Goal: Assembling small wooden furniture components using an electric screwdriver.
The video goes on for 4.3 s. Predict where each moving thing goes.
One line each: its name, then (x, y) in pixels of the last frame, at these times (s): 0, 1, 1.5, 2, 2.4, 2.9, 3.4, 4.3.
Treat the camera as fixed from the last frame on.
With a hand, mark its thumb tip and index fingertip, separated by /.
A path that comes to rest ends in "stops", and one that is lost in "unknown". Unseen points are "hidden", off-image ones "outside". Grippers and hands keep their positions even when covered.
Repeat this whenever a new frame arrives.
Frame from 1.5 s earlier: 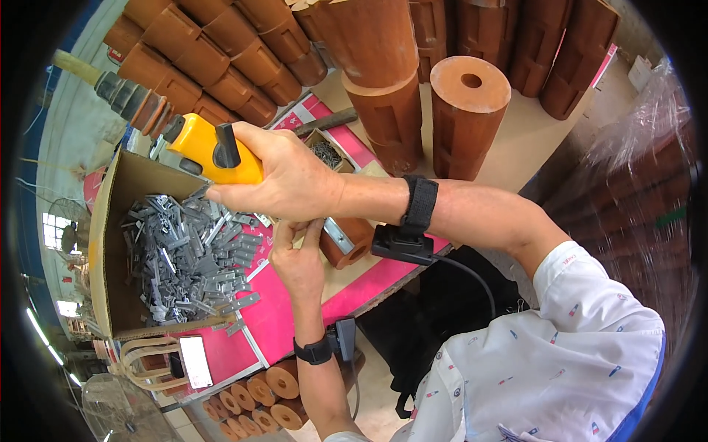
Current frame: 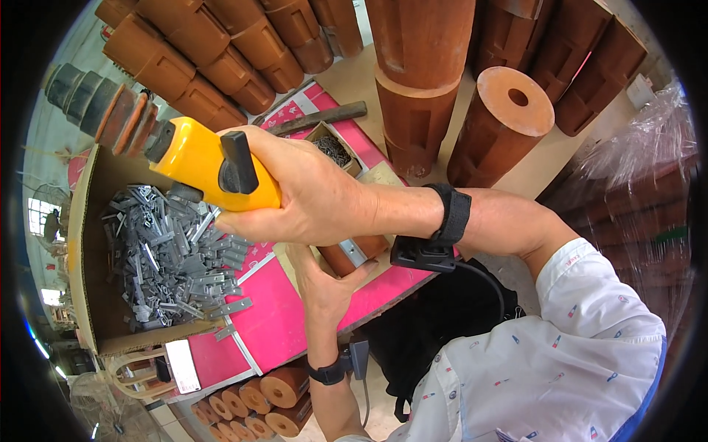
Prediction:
yellow electric screwdriver: (216, 168) (234, 162) (239, 156) (238, 152) (232, 149) (239, 142) (228, 167) (225, 164)
left hand: (373, 260)/(310, 221) (288, 193)/(274, 178) (286, 170)/(272, 155) (271, 192)/(265, 189) (285, 248)/(286, 236) (337, 265)/(322, 248) (344, 261)/(329, 243) (340, 256)/(327, 243)
right hand: (230, 234)/(219, 156) (238, 225)/(232, 156) (238, 219)/(236, 150) (236, 217)/(237, 151) (229, 223)/(228, 152) (237, 261)/(225, 167) (226, 270)/(224, 174) (227, 265)/(222, 170)

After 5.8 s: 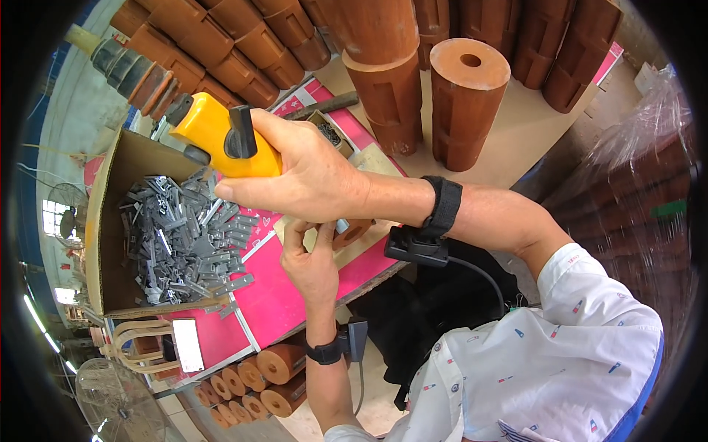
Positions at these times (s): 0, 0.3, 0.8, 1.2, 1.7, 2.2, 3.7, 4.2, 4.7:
yellow electric screwdriver: (227, 139) (226, 139) (228, 151) (228, 156) (235, 163) (251, 120) (301, 111) (312, 109) (315, 114)
brown grooved wooden cylinder: (347, 230) (347, 230) (337, 233) (327, 234) (324, 239) (348, 219) (335, 210) stops
left hand: (329, 218)/(316, 211) (330, 219)/(317, 210) (360, 236)/(316, 200) (365, 234)/(322, 201) (363, 234)/(333, 208) (358, 238)/(327, 186) (343, 246)/(303, 182) (271, 215)/(253, 200) (263, 205)/(254, 205)
right hand: (224, 200)/(229, 142) (225, 200)/(229, 145) (230, 209)/(231, 148) (231, 214)/(226, 144) (241, 219)/(232, 147) (248, 190)/(245, 129) (289, 166)/(290, 124) (302, 164)/(303, 121) (308, 171)/(296, 114)

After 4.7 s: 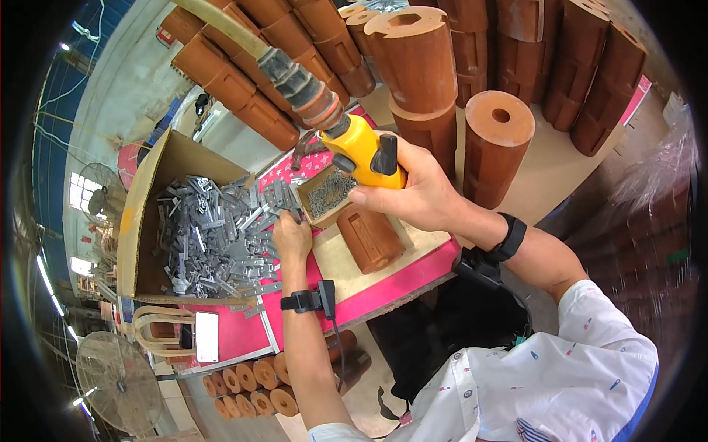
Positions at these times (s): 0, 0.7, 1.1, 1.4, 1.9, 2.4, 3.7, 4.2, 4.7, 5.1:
yellow electric screwdriver: (365, 152) (365, 156) (365, 157) (361, 158) (359, 158) (350, 156) (343, 143) (320, 134) (279, 135) (274, 147)
silver metal plate: (292, 210) (356, 239) (372, 246) (373, 248) (375, 252) (367, 243) stops
left hand: (301, 219)/(292, 217) (360, 258)/(357, 246) (384, 269)/(372, 251) (385, 270)/(367, 240) (396, 274)/(370, 245) (375, 252)/(339, 209) (321, 188)/(321, 186) (329, 228)/(331, 221) (353, 242)/(335, 219) (361, 239)/(345, 217)
right hand: (355, 202)/(348, 150) (356, 204)/(353, 160) (354, 206)/(351, 162) (352, 207)/(348, 163) (348, 207)/(346, 161) (344, 206)/(341, 162) (334, 191)/(334, 149) (309, 187)/(310, 139) (270, 191)/(273, 146) (265, 202)/(272, 159)

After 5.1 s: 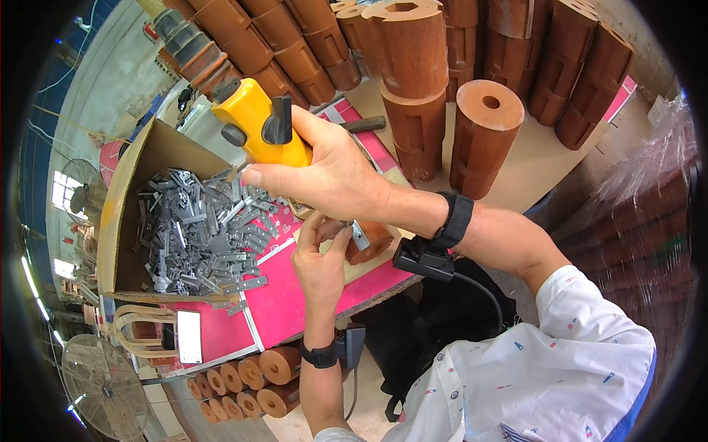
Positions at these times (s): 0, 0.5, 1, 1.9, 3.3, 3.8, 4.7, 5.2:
yellow electric screwdriver: (262, 127) (260, 127) (258, 136) (259, 140) (266, 153) (276, 146) stops
left hand: (346, 229)/(330, 207) (344, 227)/(332, 210) (342, 213)/(331, 203) (342, 215)/(330, 206) (378, 254)/(330, 210) (359, 241)/(325, 203) (303, 172)/(300, 165) (310, 228)/(311, 221)
right hand: (252, 182)/(259, 141) (252, 183)/(258, 137) (251, 179)/(256, 134) (254, 184)/(259, 137) (263, 201)/(265, 144) (273, 195)/(274, 142) (271, 195)/(274, 137) (272, 190)/(276, 134)

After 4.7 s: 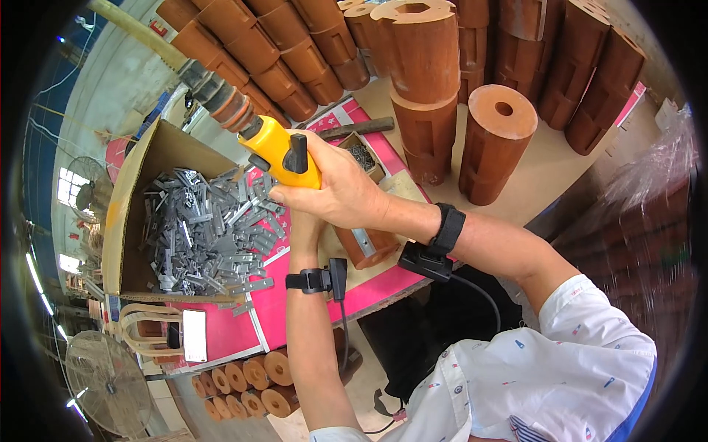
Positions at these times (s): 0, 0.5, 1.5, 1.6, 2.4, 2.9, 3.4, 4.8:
yellow electric screwdriver: (283, 155) (284, 149) (272, 154) (272, 152) (271, 154) (277, 159) (279, 164) (271, 179)
brown grooved wooden cylinder: (365, 243) (365, 243) (365, 243) (365, 243) (365, 243) (365, 243) (365, 243) (360, 258)
left hand: (309, 175)/(306, 168) (316, 233)/(317, 225) (353, 247)/(342, 229) (353, 246)/(342, 229) (355, 242)/(346, 230) (355, 240)/(345, 227) (353, 240)/(346, 229) (385, 257)/(350, 225)
right hand: (276, 202)/(278, 143) (277, 198)/(281, 139) (263, 218)/(269, 169) (264, 216)/(270, 167) (260, 210)/(265, 159) (268, 213)/(279, 166) (271, 218)/(280, 171) (270, 239)/(265, 163)

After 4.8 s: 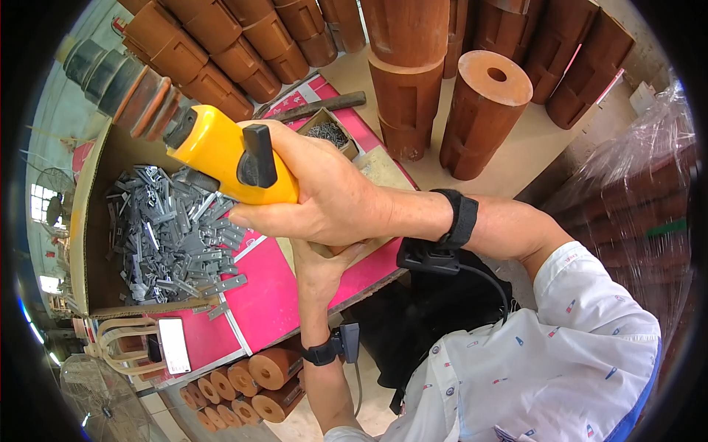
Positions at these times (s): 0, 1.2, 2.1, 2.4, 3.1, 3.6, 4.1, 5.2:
yellow electric screwdriver: (234, 158) (255, 152) (361, 116) (355, 121) (368, 120) (372, 124) (371, 131) (345, 140)
brown grooved wooden cylinder: (341, 244) (339, 240) (347, 212) (342, 210) (339, 218) stops
left hand: (367, 241)/(326, 208) (362, 244)/(315, 205) (356, 240)/(324, 185) (353, 242)/(305, 187) (271, 208)/(256, 198) (258, 212)/(252, 208) (257, 222)/(244, 218) (353, 235)/(319, 186)
right hand: (237, 232)/(227, 140) (255, 222)/(248, 152) (351, 176)/(349, 128) (342, 179)/(342, 135) (345, 168)/(337, 130) (358, 167)/(348, 136) (354, 169)/(344, 143) (338, 188)/(329, 137)

